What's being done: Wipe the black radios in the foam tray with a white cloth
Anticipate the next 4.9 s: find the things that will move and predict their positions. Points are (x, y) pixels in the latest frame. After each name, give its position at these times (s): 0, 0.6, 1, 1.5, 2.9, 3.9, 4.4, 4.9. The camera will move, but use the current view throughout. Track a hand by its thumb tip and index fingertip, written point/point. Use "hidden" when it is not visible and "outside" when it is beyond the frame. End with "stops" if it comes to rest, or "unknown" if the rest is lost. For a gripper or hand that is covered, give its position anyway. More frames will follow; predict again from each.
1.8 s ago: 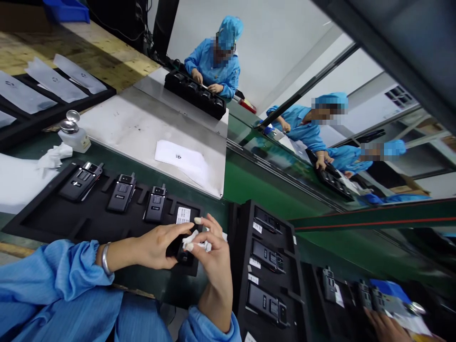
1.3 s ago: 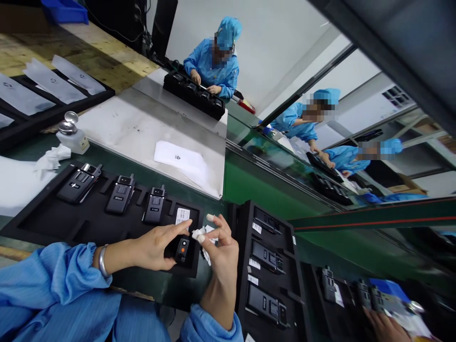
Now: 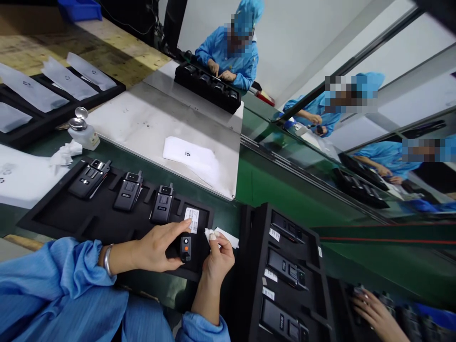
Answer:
black handheld radio: (184, 248) (197, 221) (194, 218) stops
white wiping cloth: (212, 236) (214, 239) (205, 235) (149, 236) (94, 176) (94, 173) (108, 165) (135, 171)
left hand: (180, 254)/(189, 220) (200, 219)/(200, 190) (191, 231)/(186, 237) (146, 234)/(157, 224) (96, 171)/(101, 169) (96, 167)/(97, 168) (107, 160)/(110, 161) (133, 167)/(136, 169)
right hand: (212, 235)/(215, 240) (216, 238)/(219, 241) (212, 233)/(210, 234) (163, 241)/(161, 233) (124, 228)/(121, 228) (123, 226)/(120, 227) (118, 225)/(115, 228) (119, 228)/(115, 223)

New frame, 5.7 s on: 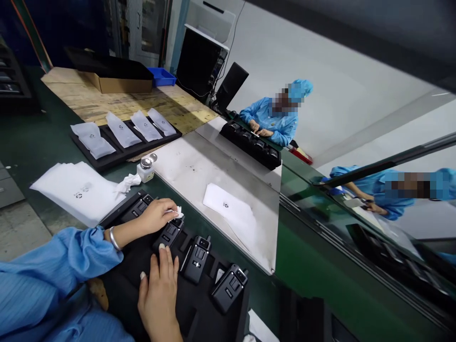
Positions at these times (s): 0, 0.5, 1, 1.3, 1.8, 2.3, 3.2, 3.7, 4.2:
white wiping cloth: (178, 213) (180, 218) (205, 248) (205, 244) (209, 250) (202, 246) (240, 278) (243, 273) (243, 271)
left hand: (179, 212)/(177, 214) (180, 219)/(178, 220) (203, 247)/(201, 249) (204, 243)/(204, 244) (211, 244)/(211, 244) (204, 241)/(204, 241) (244, 276)/(244, 278) (248, 269)/(247, 271) (245, 267)/(247, 266)
right hand: (147, 273)/(150, 253) (149, 274)/(149, 255) (145, 276)/(147, 254) (178, 289)/(181, 271) (183, 291)/(188, 273) (184, 291)/(188, 273) (215, 308)/(222, 292) stops

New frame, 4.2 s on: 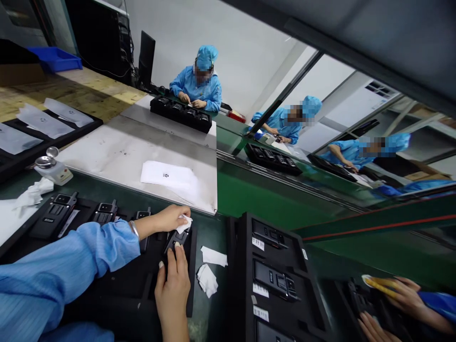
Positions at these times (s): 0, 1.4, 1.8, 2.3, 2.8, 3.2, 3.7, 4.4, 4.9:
white wiping cloth: (185, 224) (179, 240) (141, 225) (140, 244) (150, 238) (140, 239) (143, 234) (113, 225) (102, 231)
left hand: (185, 221)/(188, 219) (176, 240)/(178, 239) (139, 228)/(141, 227) (140, 238)/(142, 238) (146, 234)/(147, 235) (140, 235)/(141, 237) (140, 230)/(142, 233) (111, 224)/(114, 225) (98, 231)/(102, 235)
right hand: (165, 264)/(168, 248) (177, 270)/(176, 260) (177, 269)/(176, 261) (174, 269)/(174, 261) stops

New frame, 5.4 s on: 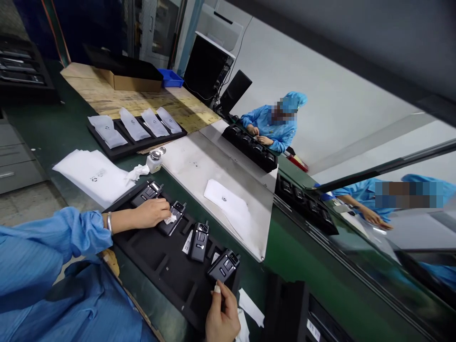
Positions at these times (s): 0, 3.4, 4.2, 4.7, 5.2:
white wiping cloth: (170, 218) (145, 211) (169, 252) (173, 257) (179, 257)
left hand: (168, 213)/(168, 215) (144, 201)/(143, 203) (170, 258)/(170, 247) (167, 258)/(173, 247) (174, 239)/(176, 242)

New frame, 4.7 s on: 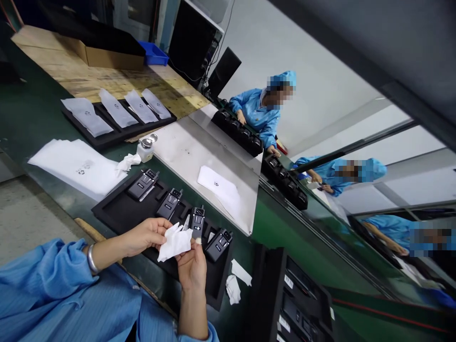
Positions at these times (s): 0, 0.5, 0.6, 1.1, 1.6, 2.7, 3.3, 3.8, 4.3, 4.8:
white wiping cloth: (175, 242) (181, 241) (181, 243) (171, 247) (179, 228) (152, 217) (151, 172) (151, 178) (145, 175) (168, 187)
left hand: (170, 244)/(173, 233) (174, 226)/(176, 228) (176, 223)/(178, 229) (175, 247)/(176, 246) (164, 224)/(166, 219) (152, 214)/(157, 205) (141, 219)/(148, 201) stops
right hand: (197, 240)/(188, 238) (194, 244)/(191, 239) (192, 243)/(188, 240) (182, 238)/(185, 227) (181, 228)/(181, 226) (153, 224)/(151, 217) (163, 173)/(152, 170) (161, 179)/(151, 177) (154, 173)/(145, 174) (175, 186)/(164, 186)

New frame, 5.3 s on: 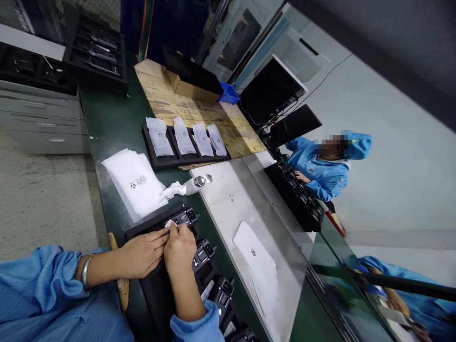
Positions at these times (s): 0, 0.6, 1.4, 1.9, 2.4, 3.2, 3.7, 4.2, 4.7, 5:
white wiping cloth: (170, 224) (219, 247) (214, 257) (218, 266) (188, 263) (221, 319) (235, 294) (227, 281) (230, 286) (243, 319)
left hand: (164, 259)/(172, 248) (165, 281)/(182, 271) (170, 289)/(197, 279) (171, 288)/(196, 280) (174, 294)/(187, 284) (202, 303)/(221, 294) (186, 339)/(212, 331) (188, 332)/(216, 333) (189, 329)/(216, 331) (190, 337)/(211, 332)
right hand: (175, 229)/(173, 221) (226, 252)/(214, 244) (219, 256)/(209, 251) (227, 269)/(215, 264) (194, 268)/(190, 257) (221, 321)/(219, 309) (248, 306)/(237, 293) (241, 295)/(229, 286) (240, 293)/(228, 285) (254, 332)/(241, 314)

